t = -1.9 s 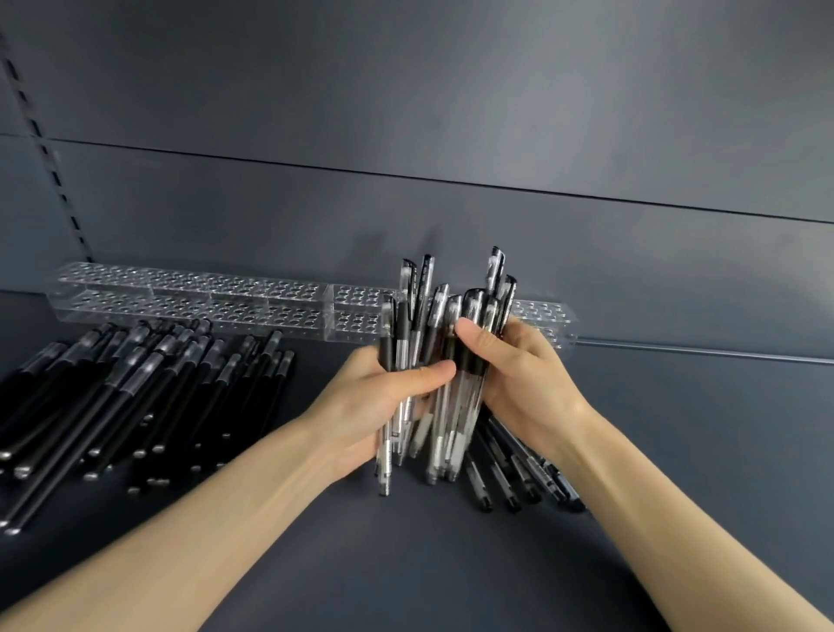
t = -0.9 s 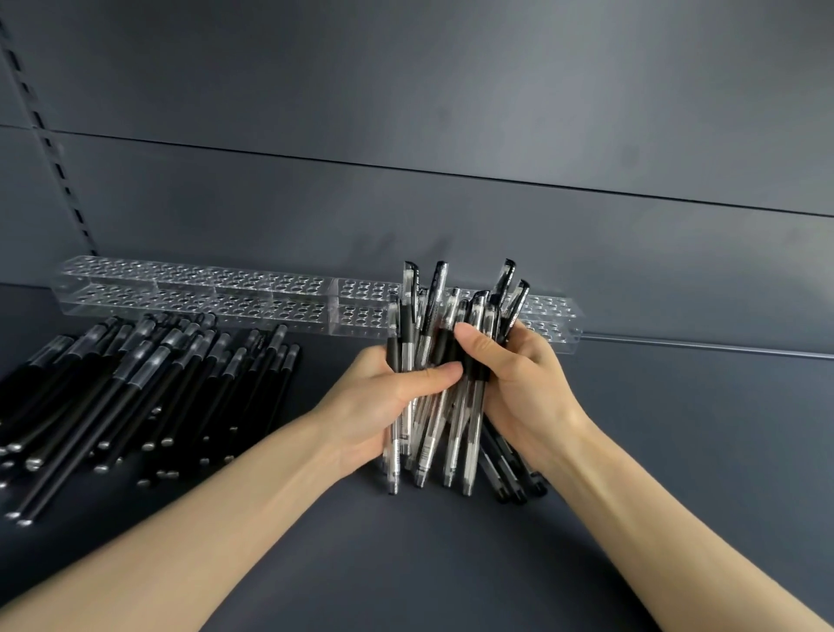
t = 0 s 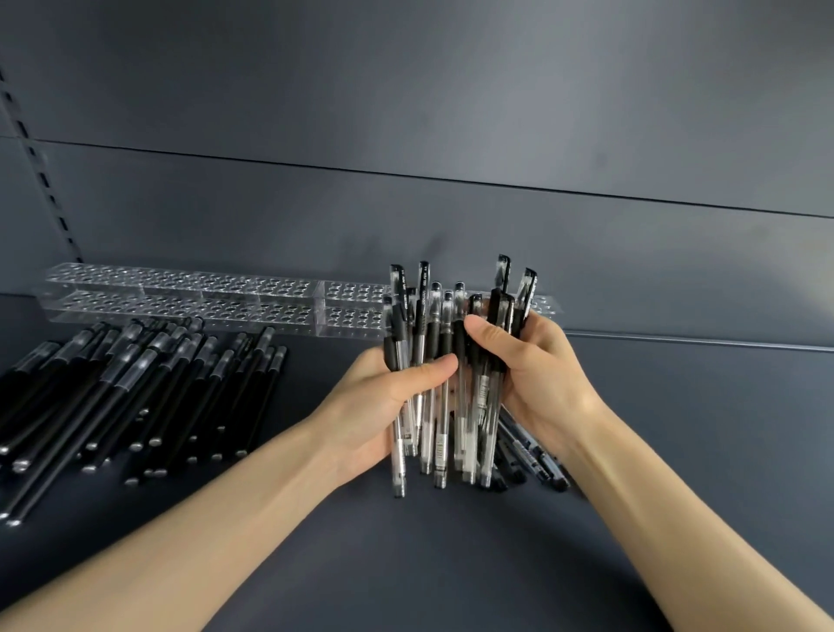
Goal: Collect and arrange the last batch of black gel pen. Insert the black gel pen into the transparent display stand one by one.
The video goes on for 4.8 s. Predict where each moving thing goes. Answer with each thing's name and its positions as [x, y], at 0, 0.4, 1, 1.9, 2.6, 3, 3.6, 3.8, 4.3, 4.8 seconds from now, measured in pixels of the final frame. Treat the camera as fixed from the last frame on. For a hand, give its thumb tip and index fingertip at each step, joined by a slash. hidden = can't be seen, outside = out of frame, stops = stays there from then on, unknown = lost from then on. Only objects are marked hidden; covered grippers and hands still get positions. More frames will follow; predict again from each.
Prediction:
bunch of clear-barrel gel pens: [451, 373] [459, 381] [465, 420] [447, 404] [538, 401] stops
black gel pen: hidden hidden hidden hidden hidden hidden hidden hidden outside [28, 193]
left hand: [466, 368]/[440, 354] [471, 365]/[476, 361] [473, 372]/[425, 323] [427, 379]/[408, 347] [54, 331]/[67, 344] [17, 382]/[25, 345] [2, 378]/[11, 366] outside outside outside
right hand: [467, 319]/[453, 322] [474, 328]/[463, 321] [481, 351]/[492, 352] [485, 355]/[468, 356] [199, 322]/[198, 319] [57, 339]/[78, 336] [29, 355]/[81, 305] [8, 333]/[58, 297] [8, 193]/outside [48, 169]/[39, 136]

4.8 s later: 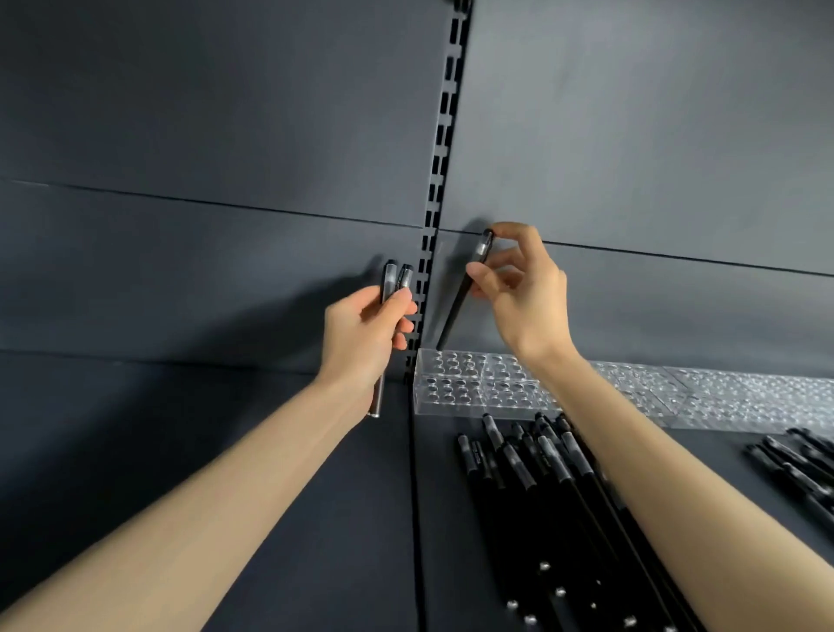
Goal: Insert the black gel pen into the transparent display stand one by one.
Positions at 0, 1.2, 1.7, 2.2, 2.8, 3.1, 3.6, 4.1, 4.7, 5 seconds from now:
black gel pen: [464, 291] [444, 329] stops
black gel pen: [388, 341] [465, 337] [479, 305] [463, 325] stops
black gel pen: [382, 334] [419, 364] [397, 339] [423, 339] [459, 355] [509, 309] [496, 297] [484, 321] [476, 332] [477, 333]
left hand: [404, 296]/[413, 303] [456, 324]/[464, 325] [415, 318]/[435, 308] [435, 336]/[433, 323] [466, 359]/[466, 339] [462, 358]/[448, 336] [453, 372]/[433, 343] stops
right hand: [472, 263]/[485, 233] [489, 286]/[488, 278] [491, 266]/[509, 252] [476, 291]/[480, 271] [476, 311]/[482, 285] [523, 266]/[542, 234] [515, 264]/[520, 233] [485, 298]/[497, 268] [487, 304]/[491, 277] [496, 312]/[491, 281]

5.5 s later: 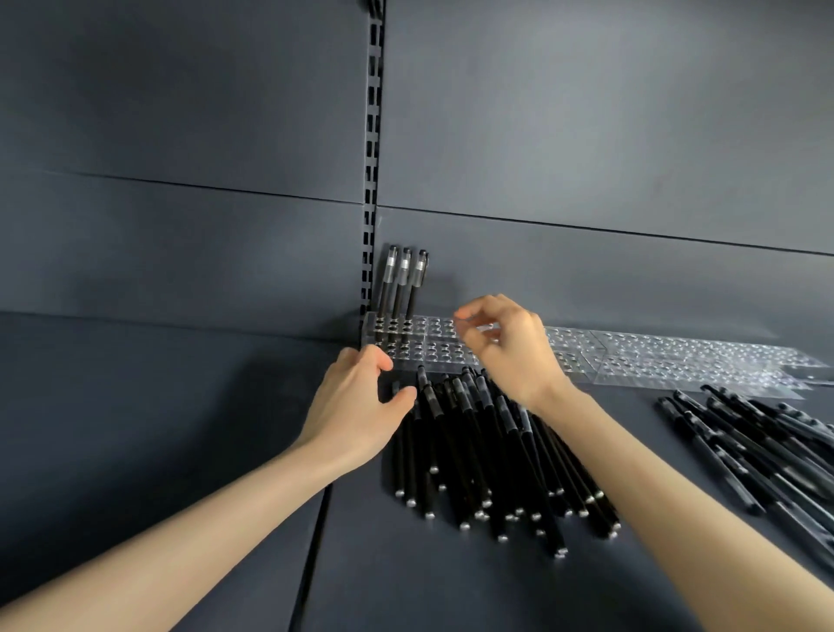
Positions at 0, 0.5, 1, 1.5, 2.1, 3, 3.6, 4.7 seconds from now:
black gel pen: hidden hidden hidden hidden [434, 305] [424, 287] [426, 295] [426, 295]
black gel pen: hidden hidden hidden [446, 335] [421, 272] [380, 288] [395, 299] [458, 266]
black gel pen: hidden hidden hidden [421, 377] [398, 307] [365, 310] [378, 309] [390, 321]
left hand: [412, 377]/[392, 354] [436, 432]/[393, 399] [419, 442]/[389, 446] [454, 371]/[457, 416] [422, 299]/[438, 314] [383, 293]/[396, 288] [398, 305]/[391, 329] [405, 308]/[399, 335]
right hand: [461, 322]/[453, 318] [467, 412]/[456, 373] [469, 412]/[462, 369] [455, 331]/[451, 319] [444, 268]/[455, 237] [431, 266]/[437, 238] [440, 264]/[443, 246] [470, 241]/[482, 215]

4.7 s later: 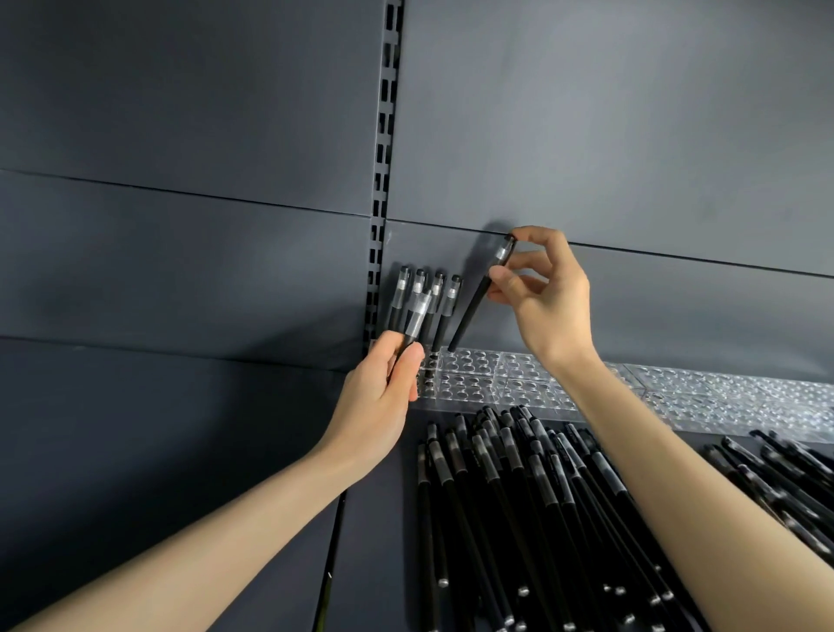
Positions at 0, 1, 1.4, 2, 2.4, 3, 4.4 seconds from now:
black gel pen: [481, 293] [459, 327] stops
black gel pen: [401, 358] [428, 360] [440, 365] [499, 294] [472, 330] stops
left hand: [419, 343]/[412, 375] [425, 369]/[438, 349] [458, 385]/[446, 368] [451, 391]/[449, 367] [451, 388]/[452, 360] [452, 387]/[455, 359] [452, 486]/[434, 512]
right hand: [496, 264]/[513, 236] [475, 307]/[482, 289] [452, 330]/[459, 291] [518, 270]/[524, 234] [483, 309]/[484, 275] [500, 315]/[497, 279] [542, 466]/[521, 418]

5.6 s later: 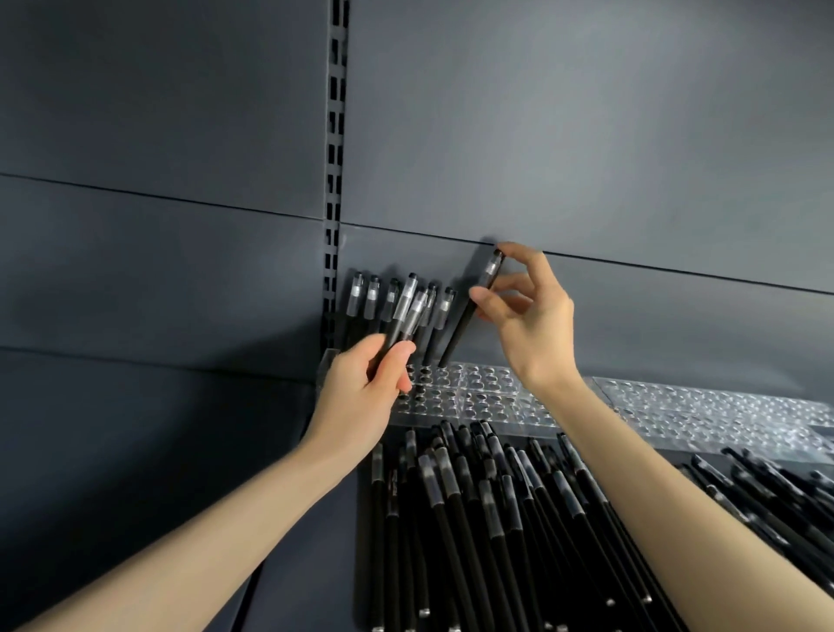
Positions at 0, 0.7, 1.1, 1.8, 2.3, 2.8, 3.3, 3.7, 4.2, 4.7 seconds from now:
black gel pen: [470, 309] [451, 339] stops
black gel pen: [397, 354] [405, 353] [438, 359] [493, 309] [472, 330] [467, 341] stops
black gel pen: [388, 344] [396, 345] [422, 351] [413, 353] [410, 358] [421, 361] [457, 362] [520, 308] [484, 338] [483, 343]
left hand: [410, 342]/[401, 381] [411, 345]/[427, 359] [437, 353]/[452, 371] [434, 355]/[423, 384] [429, 356]/[417, 385] [435, 360]/[438, 378] [449, 364]/[470, 366] [460, 400]/[460, 368] [461, 403]/[459, 368] [469, 404]/[454, 372]
right hand: [474, 284]/[495, 246] [468, 318]/[468, 285] [454, 316]/[462, 295] [506, 272]/[526, 246] [485, 308]/[487, 276] [493, 309]/[497, 278] [478, 327]/[494, 295] [533, 275]/[561, 248] [491, 308]/[500, 285] [507, 315]/[509, 292]

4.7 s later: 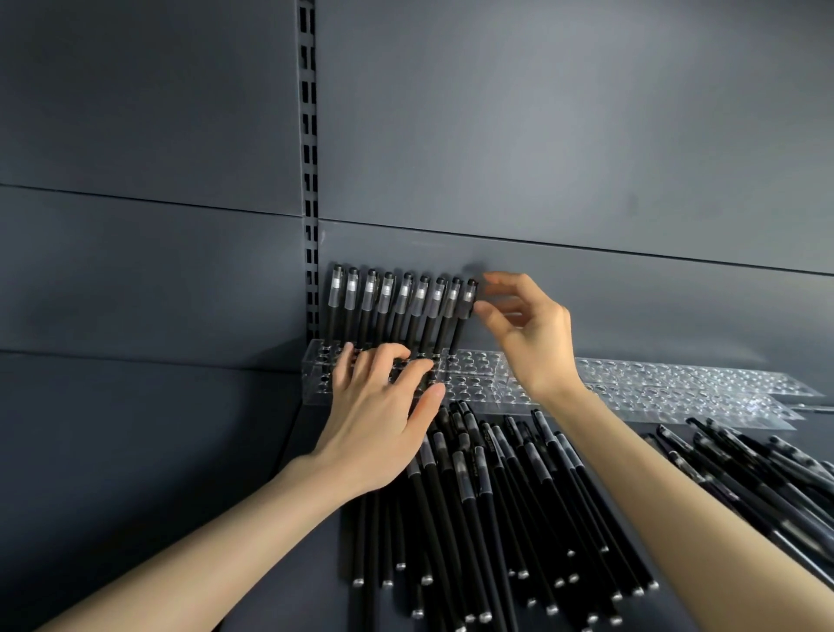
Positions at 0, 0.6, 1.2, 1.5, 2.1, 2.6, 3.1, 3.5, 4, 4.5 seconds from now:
black gel pen: hidden hidden hidden [431, 497] [492, 353] [502, 291] [476, 325] [476, 328] stops
black gel pen: hidden hidden [380, 494] [446, 447] [476, 349] [435, 336] [430, 334] [437, 336] [479, 343] [523, 301]
left hand: [442, 382]/[431, 356] [455, 477]/[374, 437] [399, 476]/[383, 518] [467, 433]/[482, 448] [491, 353]/[491, 378] [451, 330]/[434, 375] [447, 327]/[434, 361] [439, 327]/[459, 344] [480, 354]/[492, 357] [478, 366]/[478, 348]
right hand: [479, 300]/[480, 279] [478, 474]/[469, 415] [478, 477]/[470, 416] [499, 433]/[486, 395] [513, 309]/[532, 292] [512, 252]/[527, 228] [480, 300]/[488, 276] [487, 306]/[491, 280] [500, 304]/[517, 283] [540, 269]/[553, 239]

